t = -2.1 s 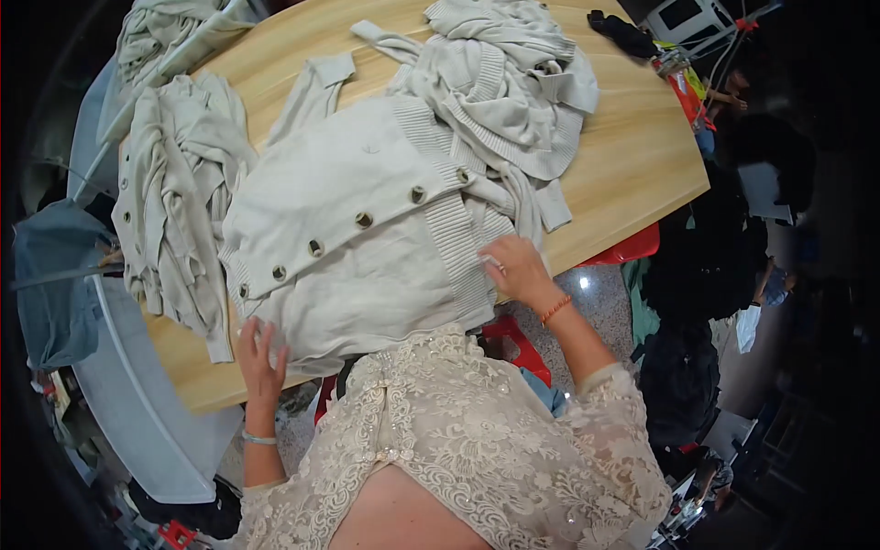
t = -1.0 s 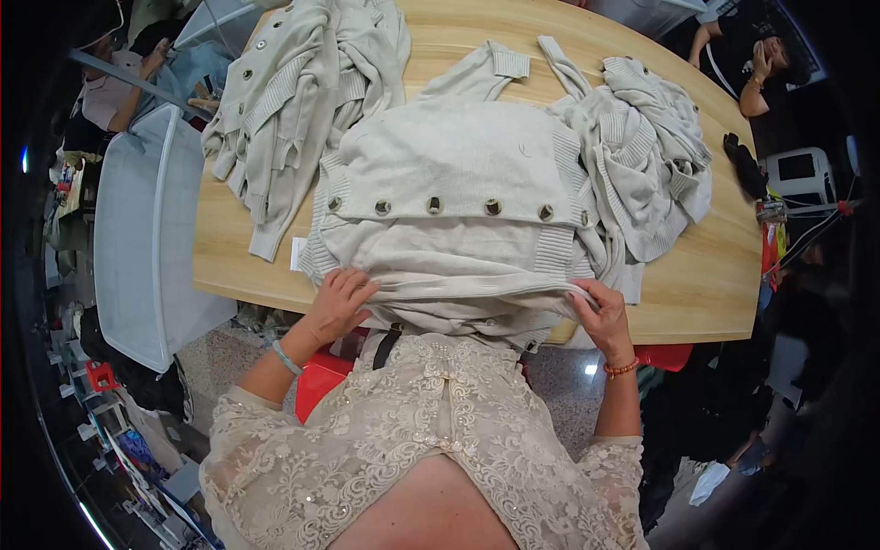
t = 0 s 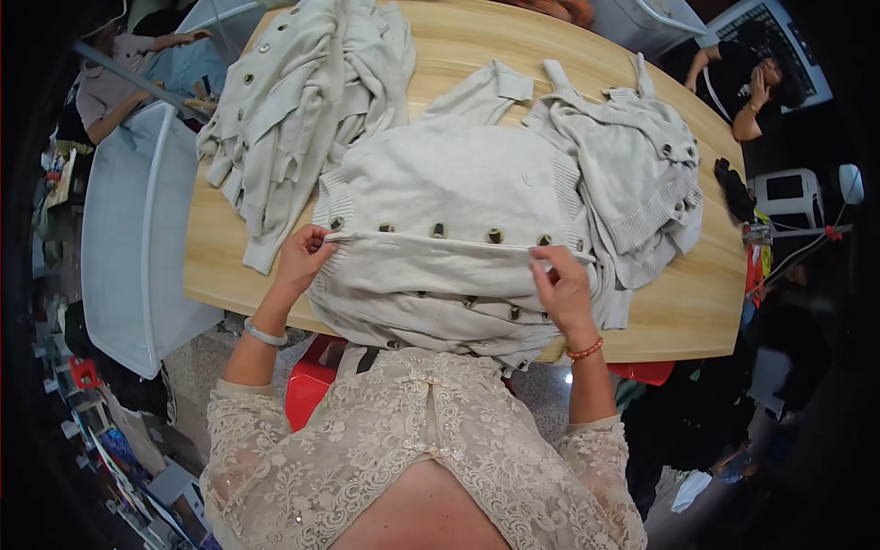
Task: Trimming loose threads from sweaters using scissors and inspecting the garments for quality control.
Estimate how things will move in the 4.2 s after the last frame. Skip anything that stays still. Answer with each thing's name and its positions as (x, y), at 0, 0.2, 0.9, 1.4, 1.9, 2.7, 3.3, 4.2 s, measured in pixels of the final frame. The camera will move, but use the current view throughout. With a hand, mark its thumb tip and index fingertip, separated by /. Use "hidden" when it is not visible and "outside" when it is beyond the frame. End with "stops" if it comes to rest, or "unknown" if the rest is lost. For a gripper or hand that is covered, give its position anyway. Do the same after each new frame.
cream knit cardigan with dark buttons: (451, 220) (451, 212) (454, 215) (468, 212) (470, 216) (464, 225) (457, 223) (463, 219)
left hand: (334, 245)/(332, 238) (338, 249)/(337, 243) (344, 238)/(344, 230) (342, 238)/(340, 238) (331, 252)/(341, 244) (325, 239)/(331, 237) (388, 244)/(390, 234) (376, 250)/(386, 245)
right hand: (536, 265)/(537, 252) (411, 268)/(408, 241) (355, 266)/(357, 255) (346, 261)/(349, 239) (343, 265)/(351, 246) (350, 264)/(353, 258) (391, 269)/(394, 264) (401, 262)/(399, 250)

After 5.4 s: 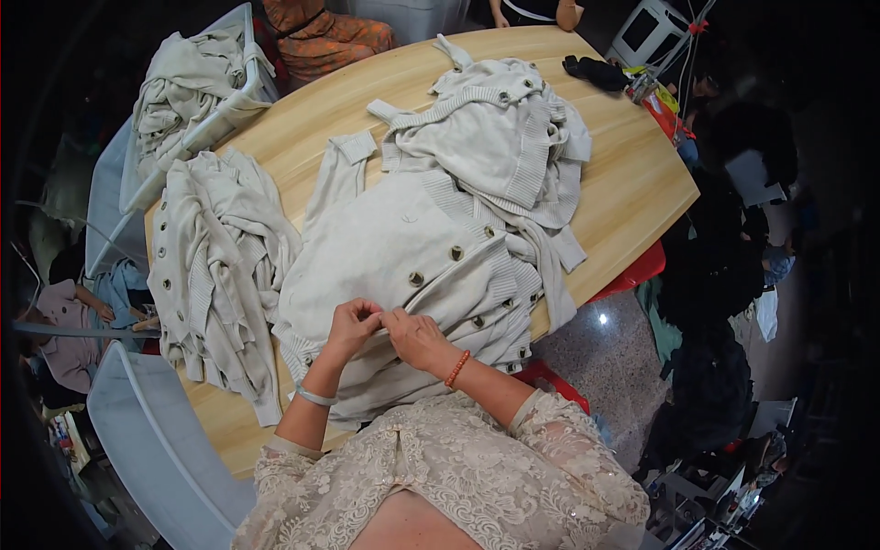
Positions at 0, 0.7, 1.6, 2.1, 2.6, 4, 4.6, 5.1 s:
left hand: (382, 313)/(379, 312) (376, 329)/(381, 320) (419, 296)/(417, 282) (421, 289)/(420, 291) (416, 309)/(421, 298) (458, 274)/(456, 278) (447, 294)/(452, 287) (463, 279)/(462, 267)
right hand: (394, 332)/(392, 323) (399, 328)/(394, 320) (434, 318)/(435, 311) (433, 307)/(430, 290) (440, 306)/(431, 297) (465, 293)/(469, 273) (470, 296)/(463, 288) (510, 292)/(510, 285)

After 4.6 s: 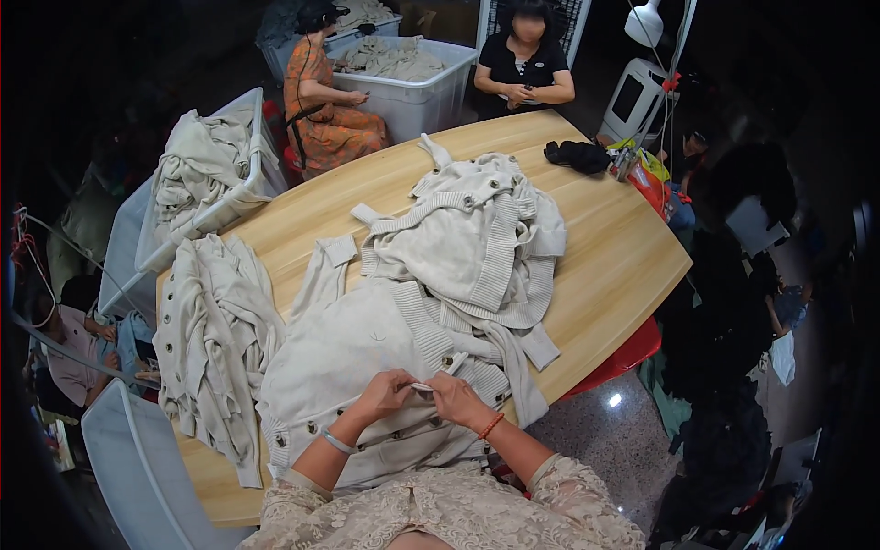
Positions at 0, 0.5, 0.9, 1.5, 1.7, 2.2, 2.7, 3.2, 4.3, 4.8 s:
cream knit cardigan with dark buttons: (366, 374) (365, 368) (360, 383) (364, 371) (373, 370) (371, 369) (366, 375) (382, 374) (505, 422) (464, 407)
left hand: (411, 390)/(417, 383) (426, 377)/(425, 366) (466, 358)/(466, 356) (456, 366)/(456, 365) (456, 366)/(455, 365) (451, 366)/(450, 368) (434, 381)/(439, 377) (375, 408)/(375, 380) (426, 429)/(412, 380) (430, 388)/(447, 384)
right hand: (433, 392)/(426, 385) (473, 389)/(474, 382) (488, 387)/(487, 381) (461, 383)/(459, 371) (464, 387)/(467, 377) (454, 388)/(459, 367) (460, 385)/(453, 377) (453, 409)/(452, 410) (497, 378)/(480, 357) (474, 426)/(459, 422)

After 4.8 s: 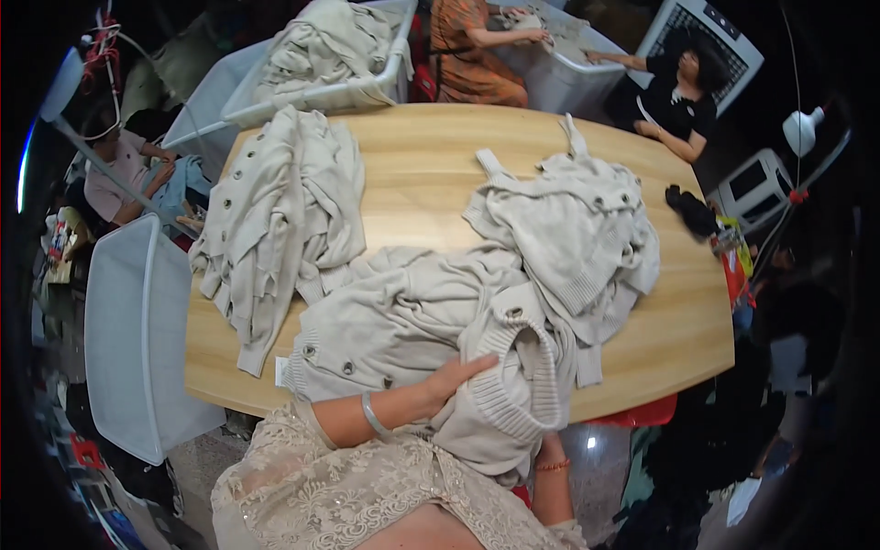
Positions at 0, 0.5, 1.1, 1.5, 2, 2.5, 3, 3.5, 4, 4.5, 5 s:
cream knit cardigan with dark buttons: (506, 392) (515, 394) (364, 4) (355, 17) (345, 33) (335, 50) stops
cream knit cardigan with dark buttons: (392, 323) (392, 323) (392, 323) (392, 323) (392, 323) (410, 345) (400, 329) (406, 344) (405, 345) (407, 338) (398, 352)
left hand: (494, 362)/(505, 365) (472, 372)/(500, 391) (288, 41)/(303, 55) (341, 337)/(339, 310) (328, 378)/(330, 350) (325, 354)/(323, 339) (282, 318)/(281, 308) (307, 356)/(296, 335) (326, 376)/(316, 347) (337, 375)/(326, 343) (325, 363)/(309, 331)
right hand: (511, 416)/(497, 405) (551, 380)/(530, 367) (509, 303)/(501, 305) (479, 346)/(487, 328) (461, 398)/(461, 375) (370, 396)/(367, 367) (503, 353)/(498, 328) (516, 384)/(522, 368) (469, 414)/(473, 385) (470, 410)/(476, 376) (462, 418)/(475, 381)

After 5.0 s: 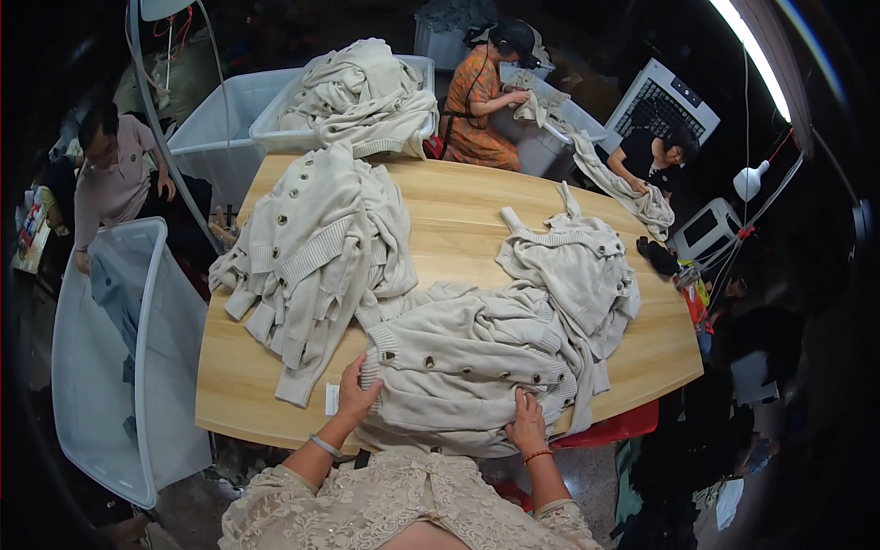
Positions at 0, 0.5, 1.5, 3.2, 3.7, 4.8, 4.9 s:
left hand: (382, 384)/(364, 353) (372, 393)/(356, 364) (417, 425)/(426, 418) (428, 388)/(424, 382) (405, 395)/(402, 395) (406, 379)/(406, 378) (409, 386)/(413, 378)
right hand: (508, 425)/(520, 390) (489, 430)/(497, 402) (444, 375)/(436, 350) (541, 386)/(549, 371) (417, 399)/(415, 392) (411, 396)/(412, 374) (414, 395)/(416, 376)

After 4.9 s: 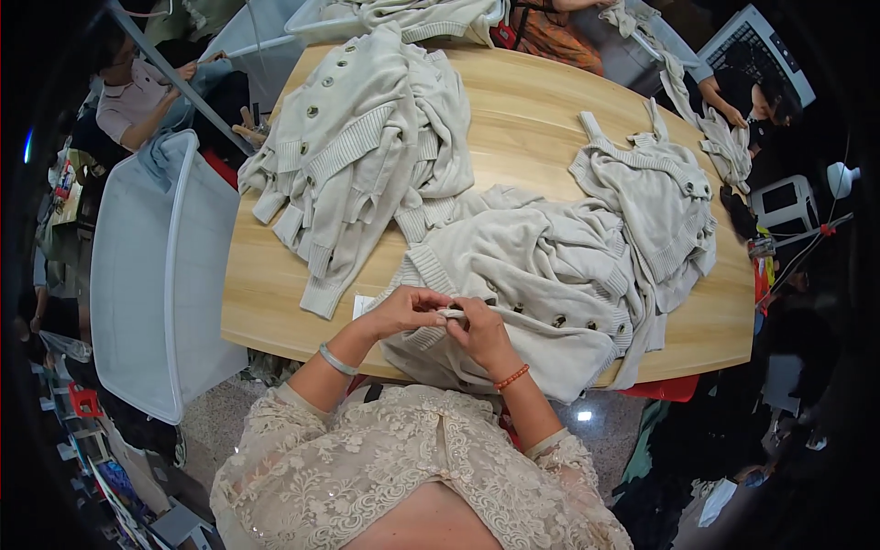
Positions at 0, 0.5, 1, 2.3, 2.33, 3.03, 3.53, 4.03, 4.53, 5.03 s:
cream knit cardigan with dark buttons: (518, 296) (513, 301) (525, 300) (541, 307) (540, 308) (534, 305) (529, 306) (536, 300) (539, 302) (528, 305)
left hand: (444, 315)/(451, 304) (432, 304)/(437, 301) (440, 293)/(448, 282) (466, 302)/(472, 295) (463, 304)/(470, 296) (461, 306)/(465, 306) (477, 307)/(485, 300) (506, 320)/(504, 319) (510, 325)/(513, 322) (494, 320)/(499, 318)
right hand: (449, 324)/(455, 302) (456, 321)/(448, 305) (479, 330)/(485, 331) (466, 316)/(478, 304) (466, 315)/(477, 304) (478, 325)/(476, 316) (506, 342)/(510, 338) (504, 340)/(515, 328) (504, 337)/(517, 321) (513, 336)/(511, 326)

